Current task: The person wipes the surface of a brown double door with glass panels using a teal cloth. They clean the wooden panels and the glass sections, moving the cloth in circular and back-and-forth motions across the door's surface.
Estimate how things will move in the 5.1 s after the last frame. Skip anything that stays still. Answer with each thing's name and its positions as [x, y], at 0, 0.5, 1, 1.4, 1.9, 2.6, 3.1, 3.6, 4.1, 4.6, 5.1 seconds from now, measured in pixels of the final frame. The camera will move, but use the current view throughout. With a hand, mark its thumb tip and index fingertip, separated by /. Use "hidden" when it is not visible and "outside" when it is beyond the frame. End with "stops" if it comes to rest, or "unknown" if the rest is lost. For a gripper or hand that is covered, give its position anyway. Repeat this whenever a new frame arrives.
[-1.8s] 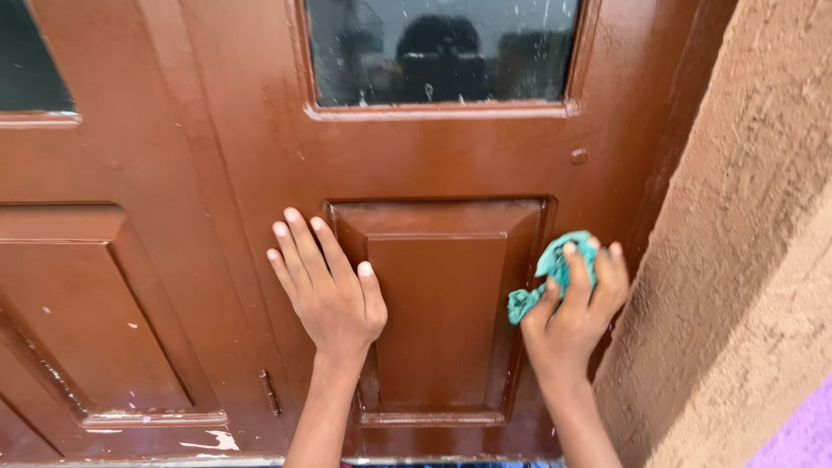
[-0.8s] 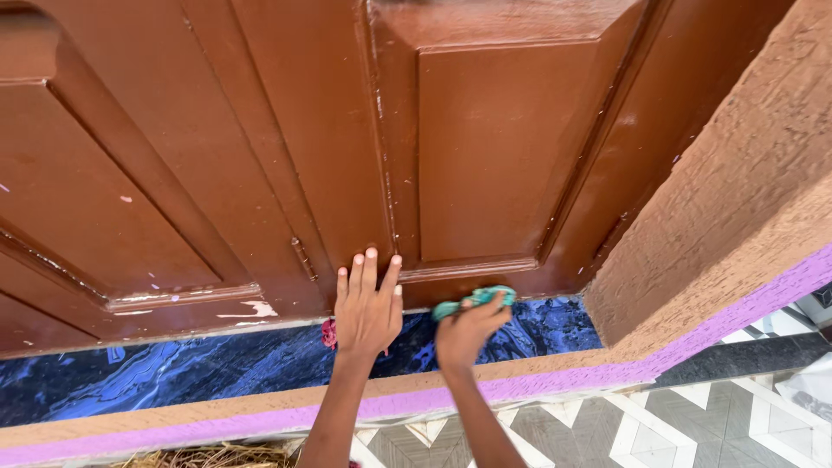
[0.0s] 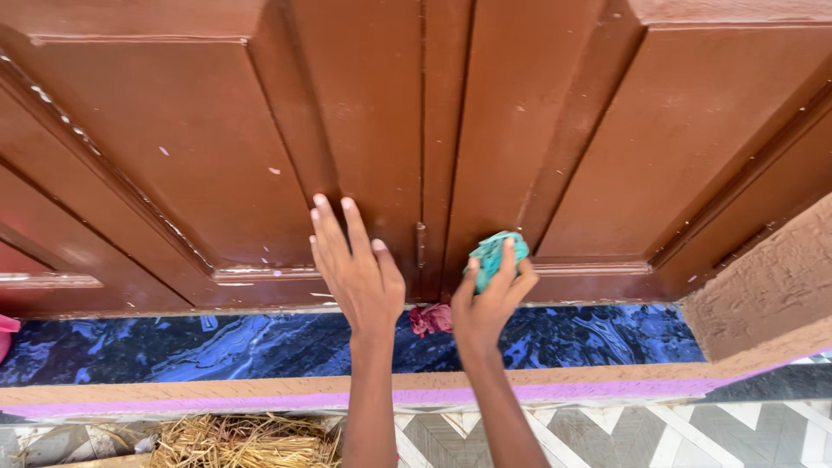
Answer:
teal cloth: [497, 256] [449, 241] [418, 234] [359, 220] [294, 199] [248, 202] [204, 190] [171, 209] [188, 256] [255, 293] [332, 283]
left hand: [376, 243]/[346, 200] [346, 252]/[330, 200] [335, 252]/[305, 205] [284, 216]/[253, 169] [171, 199]/[148, 148] [102, 210]/[69, 167] [97, 221]/[51, 172] [76, 255]/[33, 213] [49, 232]/[13, 185] [155, 277]/[138, 246] [171, 288]/[148, 262]
right hand: [474, 260]/[513, 238] [427, 251]/[461, 225] [410, 262]/[425, 234] [359, 220]/[377, 202] [285, 201]/[289, 173] [232, 209]/[263, 191] [178, 211]/[156, 178] [173, 233]/[135, 192] [207, 277]/[159, 250] [253, 320]/[246, 279] [331, 306]/[343, 273]

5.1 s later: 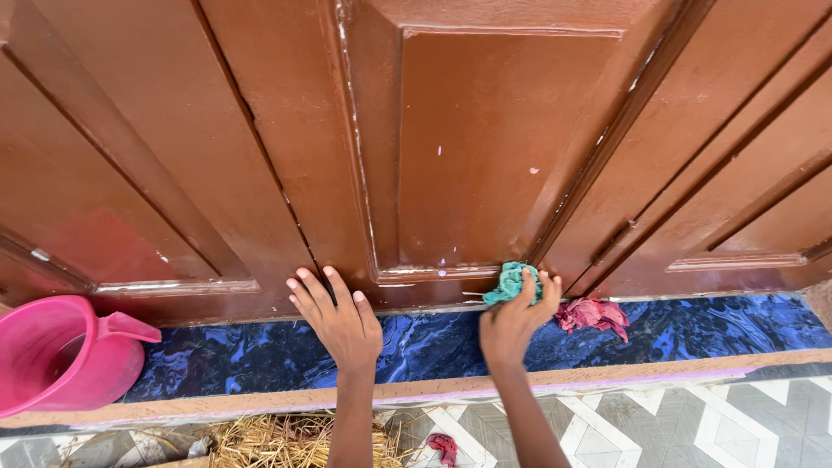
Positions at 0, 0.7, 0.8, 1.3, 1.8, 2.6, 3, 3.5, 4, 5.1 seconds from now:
teal cloth: [512, 282] [514, 253] [553, 215] [660, 61] hidden hidden hidden hidden hidden hidden
left hand: [357, 294]/[330, 268] [359, 249]/[323, 214] [357, 223]/[316, 180] [283, 18]/outside unknown
right hand: [506, 306]/[533, 272] [518, 258]/[553, 238] [552, 214]/[602, 203] [617, 60]/outside unknown

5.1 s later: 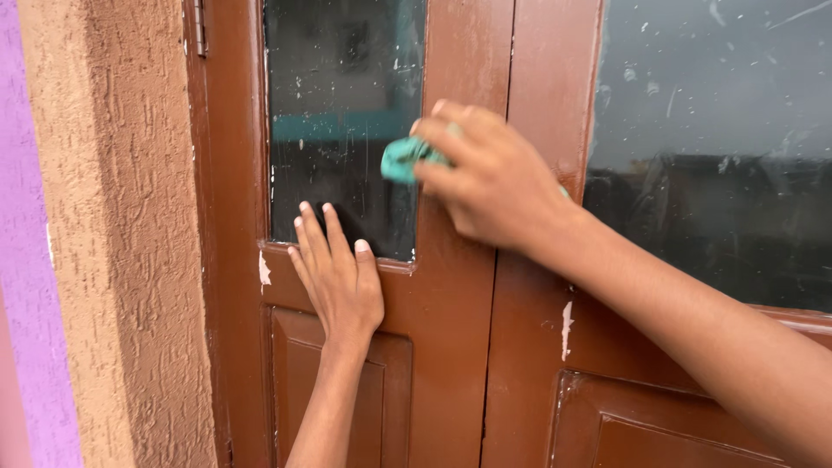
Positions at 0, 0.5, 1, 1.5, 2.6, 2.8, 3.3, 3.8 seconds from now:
teal cloth: [410, 159] [371, 289] [240, 260] [251, 322] [402, 407] [434, 376] outside outside
left hand: [360, 243]/[326, 207] [280, 269]/[270, 229] [193, 281]/[196, 239] [134, 269]/[118, 225] [323, 366]/[320, 320] [345, 380]/[339, 335] [350, 453]/[338, 407] outside/[337, 461]
right hand: [429, 188]/[417, 169] [399, 326]/[365, 303] [256, 307]/[231, 280] [212, 348]/[195, 334] [414, 434]/[393, 418] [433, 412]/[419, 395] outside outside

